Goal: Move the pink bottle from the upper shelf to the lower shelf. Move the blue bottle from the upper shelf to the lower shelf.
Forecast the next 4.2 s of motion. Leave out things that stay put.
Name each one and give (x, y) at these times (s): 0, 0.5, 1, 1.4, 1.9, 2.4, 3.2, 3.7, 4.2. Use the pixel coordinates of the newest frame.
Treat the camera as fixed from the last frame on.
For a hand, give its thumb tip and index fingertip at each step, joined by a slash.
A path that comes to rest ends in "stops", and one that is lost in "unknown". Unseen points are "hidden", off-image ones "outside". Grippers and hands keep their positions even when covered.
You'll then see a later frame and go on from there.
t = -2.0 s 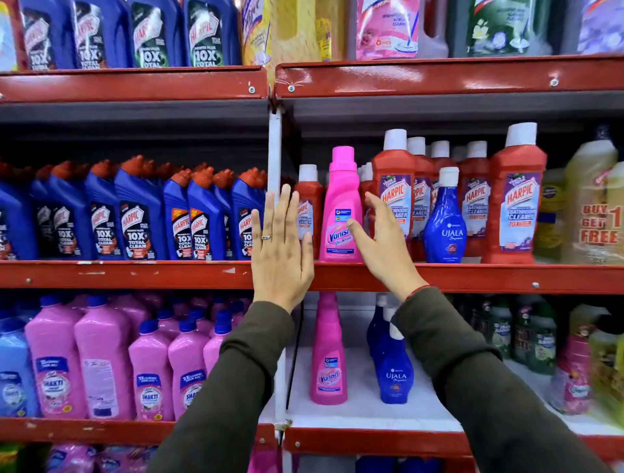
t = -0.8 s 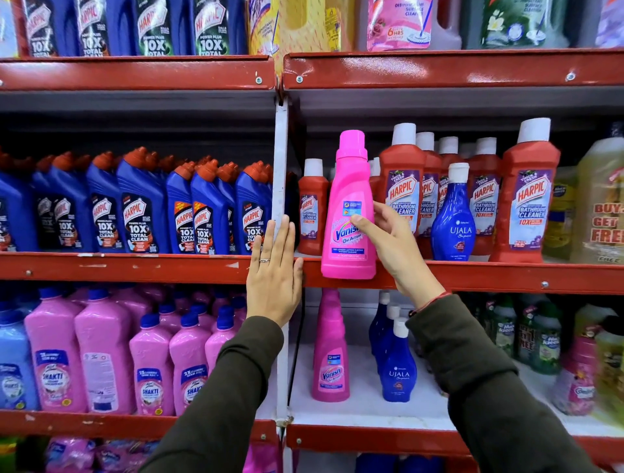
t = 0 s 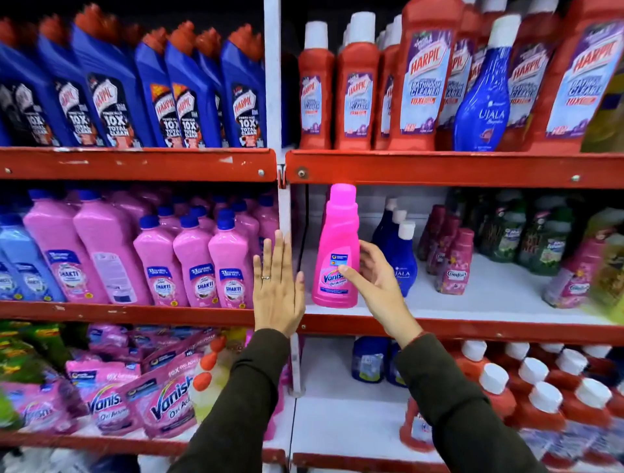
pink Vanish bottle: (337, 249) (334, 264) (332, 264) (333, 263) (359, 279) stops
blue Ujala bottle: (486, 93) (486, 93) (486, 93) (486, 93) (486, 93) (486, 93) (486, 96) (506, 70) (471, 149)
left hand: (295, 271)/(279, 238) (297, 295)/(279, 267) (297, 296)/(281, 267) (297, 296)/(280, 268) (324, 268)/(306, 235) (387, 156)/(371, 112) (390, 144)/(379, 100) (391, 144)/(378, 102) (380, 172)/(376, 128)
right hand: (342, 267)/(350, 244) (336, 284)/(345, 263) (337, 283)/(344, 261) (337, 283)/(344, 261) (391, 257)/(407, 225) (481, 146)/(518, 107) (497, 114)/(500, 85) (522, 82)/(529, 52) (487, 168)/(492, 136)

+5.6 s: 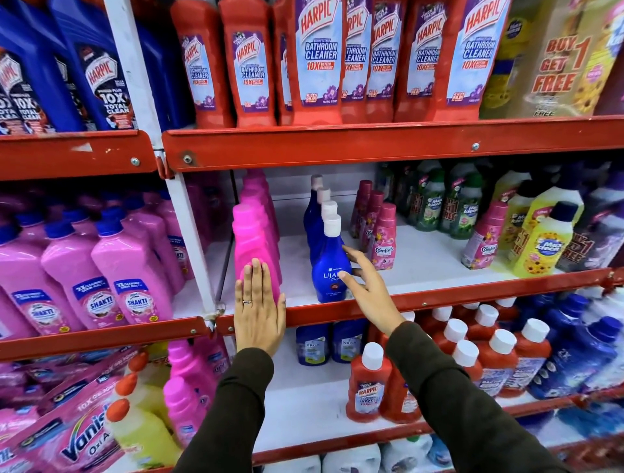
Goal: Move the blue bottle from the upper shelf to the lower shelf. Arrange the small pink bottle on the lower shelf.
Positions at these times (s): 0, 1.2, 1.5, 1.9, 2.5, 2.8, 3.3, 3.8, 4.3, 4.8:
blue Ujala bottle: (331, 263) (360, 247) stops
small pink Comfort bottle: (485, 236) (485, 236) (486, 235) (484, 236) (413, 249) (398, 255) stops
left hand: (276, 292)/(255, 262) (351, 285)/(334, 254) (350, 284)/(337, 253) (350, 283)/(338, 252) (349, 283)/(336, 253) (350, 283)/(335, 253) (353, 286)/(336, 254) (390, 260)/(375, 250) (388, 259)/(383, 253) (377, 270)/(373, 252)
right hand: (343, 273)/(342, 249) (468, 239)/(495, 219) (483, 236)/(501, 229) (478, 236)/(494, 229) (404, 248)/(421, 237) (386, 253)/(407, 243) (385, 254)/(405, 240) (429, 246)/(402, 255) (427, 249)/(402, 254) (436, 261)/(420, 253)

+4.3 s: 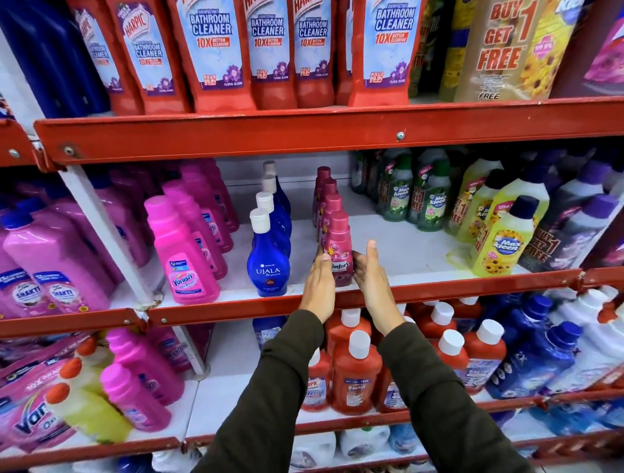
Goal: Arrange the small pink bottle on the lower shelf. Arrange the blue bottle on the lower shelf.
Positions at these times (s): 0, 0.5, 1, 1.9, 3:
blue Ujala bottle: (266, 257) (266, 257) (258, 258) (259, 261) (253, 261)
left hand: (326, 255)/(329, 247) (304, 268)/(305, 248) (239, 261)/(241, 250) (245, 262)/(243, 247) (169, 267)/(182, 263)
right hand: (366, 245)/(342, 250) (370, 259)/(357, 250) (290, 252)/(272, 249) (290, 257)/(287, 249) (202, 266)/(184, 269)

